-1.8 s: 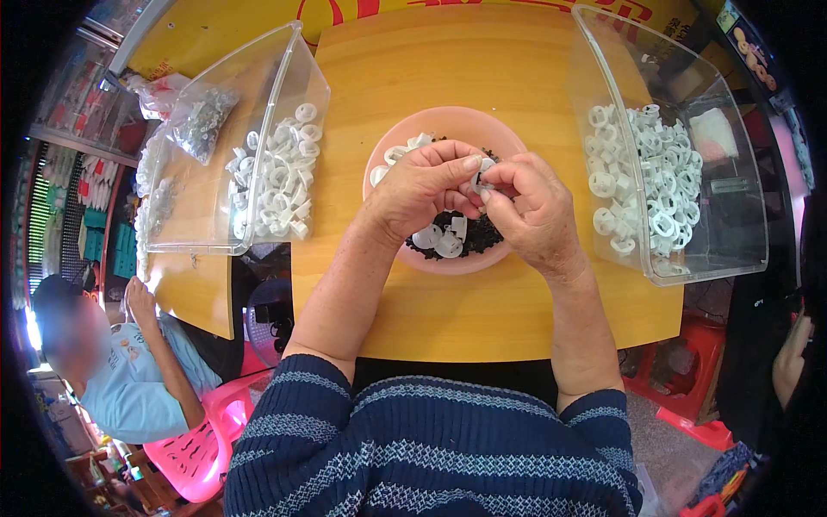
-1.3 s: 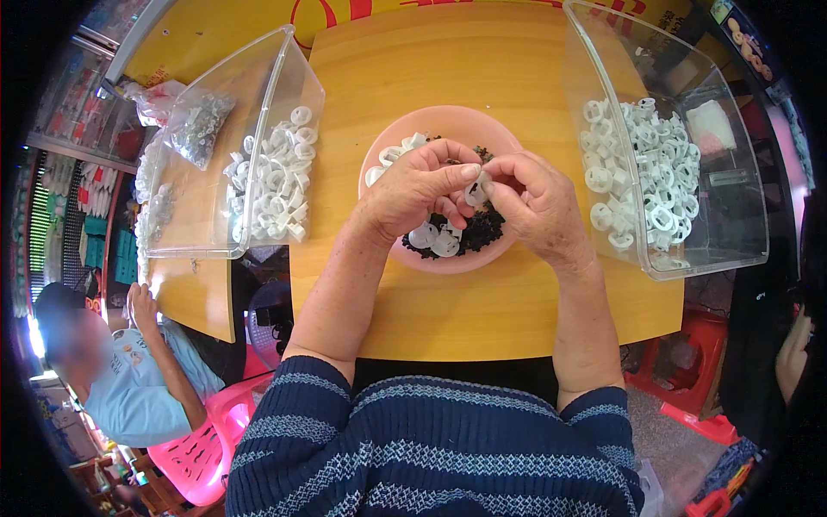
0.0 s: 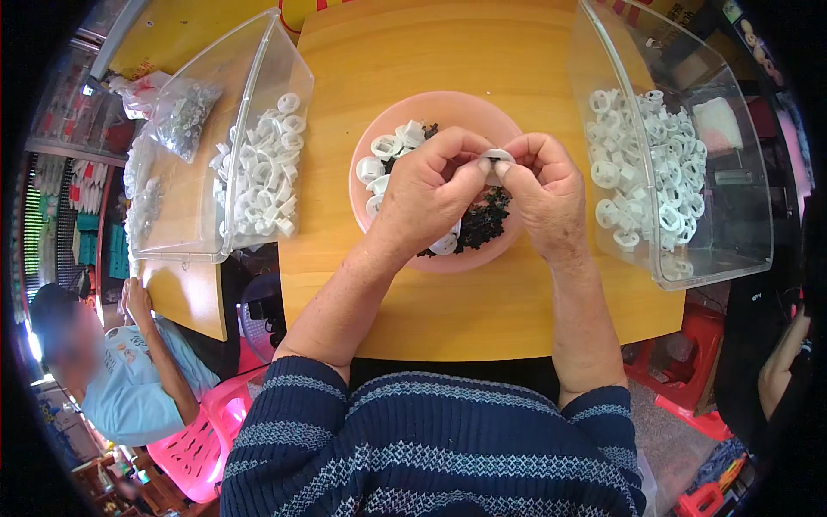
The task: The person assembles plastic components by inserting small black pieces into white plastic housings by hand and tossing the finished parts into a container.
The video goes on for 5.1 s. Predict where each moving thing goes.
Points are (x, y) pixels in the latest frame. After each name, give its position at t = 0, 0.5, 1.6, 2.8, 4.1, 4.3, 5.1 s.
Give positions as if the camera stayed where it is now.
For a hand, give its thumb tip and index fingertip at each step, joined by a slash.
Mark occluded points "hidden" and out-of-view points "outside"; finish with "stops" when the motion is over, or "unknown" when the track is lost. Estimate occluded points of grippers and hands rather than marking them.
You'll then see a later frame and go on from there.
white plastic housing: hidden hidden hidden hidden (453, 163) (476, 165) (485, 152)
small black plastic piece: hidden hidden hidden (498, 157) (496, 165) (508, 151) (518, 146)
left hand: (485, 166)/(489, 162) (497, 166)/(498, 155) (571, 94)/(568, 68) (486, 158)/(489, 164) (487, 163)/(485, 167) (475, 149)/(494, 138) (468, 140)/(492, 135)
right hand: (503, 162)/(505, 157) (514, 153)/(507, 149) (541, 133)/(529, 128) (506, 162)/(500, 165) (505, 172)/(508, 166) (516, 160)/(518, 156) (529, 151)/(523, 146)

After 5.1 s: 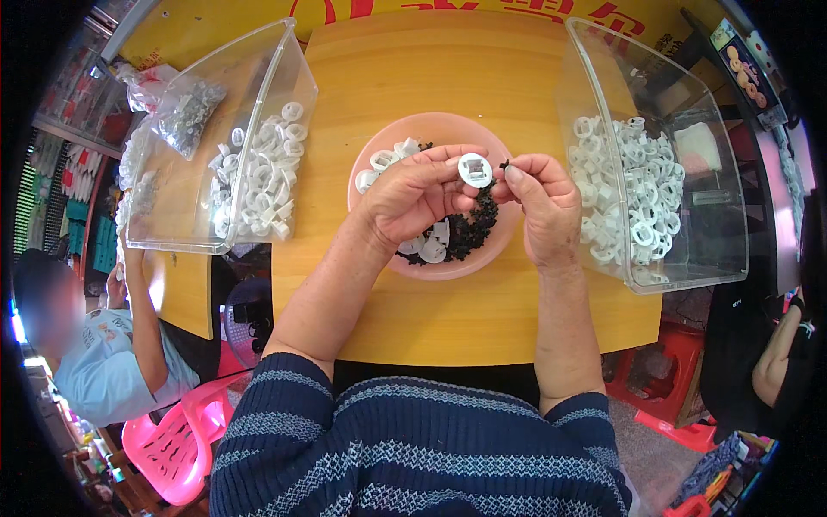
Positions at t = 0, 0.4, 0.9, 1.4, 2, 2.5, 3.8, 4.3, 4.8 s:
white plastic housing: (474, 169) (474, 165) (472, 168) (474, 174) (477, 175) (481, 180) (468, 190) (467, 196) (471, 186)
small black plastic piece: (504, 165) (479, 174) (473, 181) (472, 186) (477, 184) (480, 192) hidden hidden hidden
left hand: (459, 158)/(481, 155) (458, 154)/(477, 148) (461, 161)/(477, 151) (468, 171)/(480, 160) (475, 178)/(483, 162) (470, 188)/(485, 173) (466, 165)/(473, 174) (469, 173)/(473, 189) (468, 167)/(476, 184)
right hand: (514, 170)/(508, 166) (493, 180)/(498, 176) (488, 190)/(488, 183) (486, 196)/(485, 184) (489, 185)/(486, 168) (492, 191)/(489, 175) (484, 195)/(480, 166) (479, 197)/(488, 200) (481, 192)/(487, 188)

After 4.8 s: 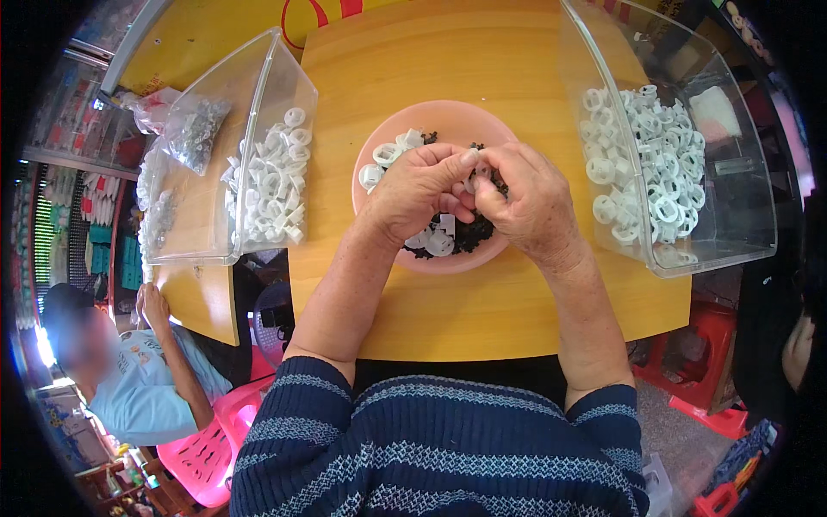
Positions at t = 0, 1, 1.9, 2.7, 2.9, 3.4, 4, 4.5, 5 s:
white plastic housing: (477, 173) (465, 142) hidden hidden hidden hidden hidden hidden hidden
white plastic housing: hidden hidden (436, 159) (444, 171) (450, 175) (468, 188) (449, 169) (459, 168) (491, 150)
small black plastic piece: hidden hidden hidden (485, 172) (489, 167) (491, 170) (491, 174) (500, 153) (511, 148)
left hand: (471, 153)/(483, 171) (455, 116)/(477, 122) (425, 148)/(441, 138) (469, 176)/(468, 166) (464, 163)/(463, 171) (475, 156)/(478, 175) (479, 171)/(481, 177) (488, 155)/(492, 160) (473, 148)/(493, 132)
right hand: (488, 178)/(494, 173) (516, 156)/(509, 137) (473, 211)/(472, 204) (493, 173)/(486, 168) (498, 167)/(488, 156) (501, 175)/(492, 161) (506, 177)/(506, 173) (508, 156)/(511, 155) (521, 151)/(520, 149)

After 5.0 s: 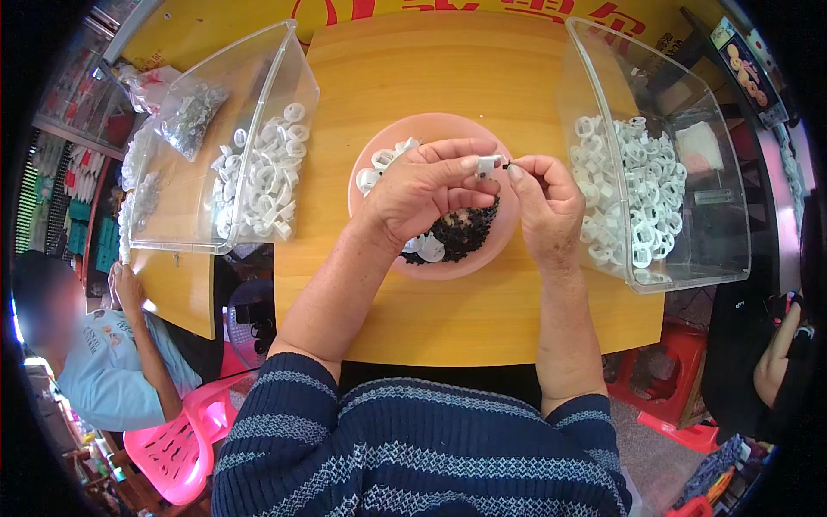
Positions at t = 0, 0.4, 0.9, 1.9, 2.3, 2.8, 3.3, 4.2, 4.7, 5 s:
white plastic housing: (487, 165) (484, 164) (482, 161) (487, 167) (486, 169) (484, 177) (487, 166) (473, 194) (477, 182) (475, 189)
small black plastic piece: (505, 165) (502, 167) (485, 170) (487, 177) (487, 179) (484, 188) (485, 177) hidden hidden hidden
left hand: (472, 162)/(491, 148) (480, 181)/(486, 144) (479, 181)/(485, 143) (483, 176)/(492, 149) (481, 176)/(491, 155) (483, 180)/(488, 169) (476, 160)/(489, 154) (473, 169)/(480, 189) (468, 159)/(480, 176) (473, 166)/(476, 180)
right hand: (515, 169)/(514, 167) (509, 172)/(513, 170) (498, 181)/(502, 173) (498, 175)/(499, 159) (496, 182)/(498, 164) (491, 188)/(495, 175) (500, 180)/(499, 170) (485, 191)/(492, 191) (488, 187)/(491, 172) (489, 192)/(490, 176)

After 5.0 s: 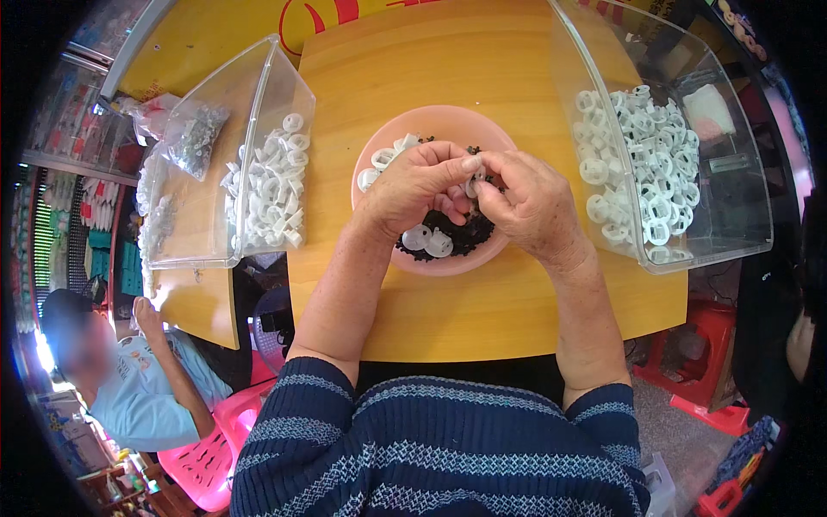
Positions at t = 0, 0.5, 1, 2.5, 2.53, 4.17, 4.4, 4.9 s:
white plastic housing: (474, 178) (474, 188) (475, 173) (480, 179) (480, 179) (484, 150) (488, 152) (490, 162)
left hand: (469, 155)/(476, 170) (476, 158)/(478, 177) (466, 150)/(473, 160) (472, 156)/(478, 168) (471, 156)/(478, 169) (464, 148)/(472, 140) (467, 151)/(478, 142) (476, 166)/(487, 156)
right hand: (489, 180)/(488, 163) (490, 183)/(492, 173) (495, 175)/(489, 163) (490, 179)/(492, 168) (490, 178)/(493, 168) (494, 167)/(491, 145) (494, 163)/(493, 146) (496, 171)/(495, 157)

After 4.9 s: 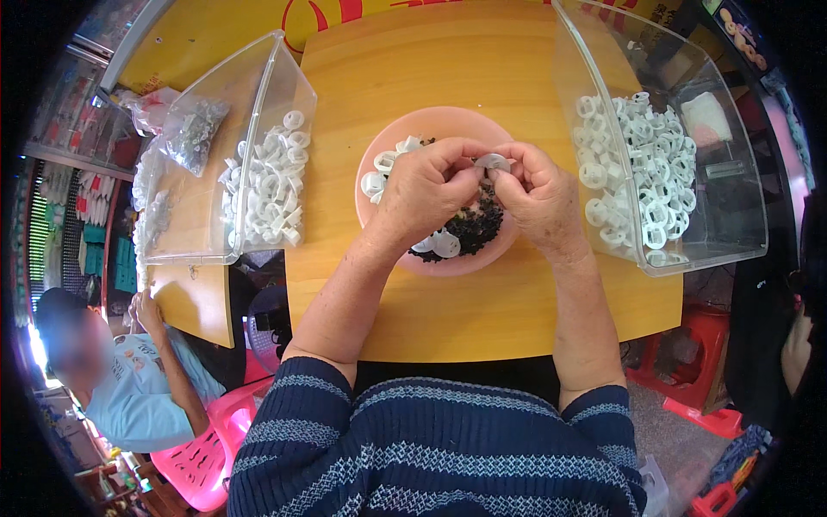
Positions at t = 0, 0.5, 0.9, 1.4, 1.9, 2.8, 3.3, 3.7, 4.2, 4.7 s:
white plastic housing: (492, 164) (492, 172) (487, 164) (485, 177) (485, 179) (485, 174) (488, 176) (487, 186) hidden hidden
left hand: (479, 167)/(489, 158) (483, 173)/(486, 169) (473, 154)/(488, 152) (477, 163)/(488, 169) (476, 161)/(490, 165) (475, 161)/(485, 159) (476, 158)/(487, 162) (480, 166)/(492, 171) (607, 111)/(591, 88) (442, 227)/(438, 224)
right hand: (498, 173)/(497, 159) (496, 175)/(497, 170) (498, 176)/(495, 159) (495, 178)/(501, 175) (501, 175)/(505, 165) (504, 182)/(492, 169) (499, 180)/(496, 161) (499, 180)/(503, 172) (513, 156)/(512, 145) (471, 219)/(467, 213)

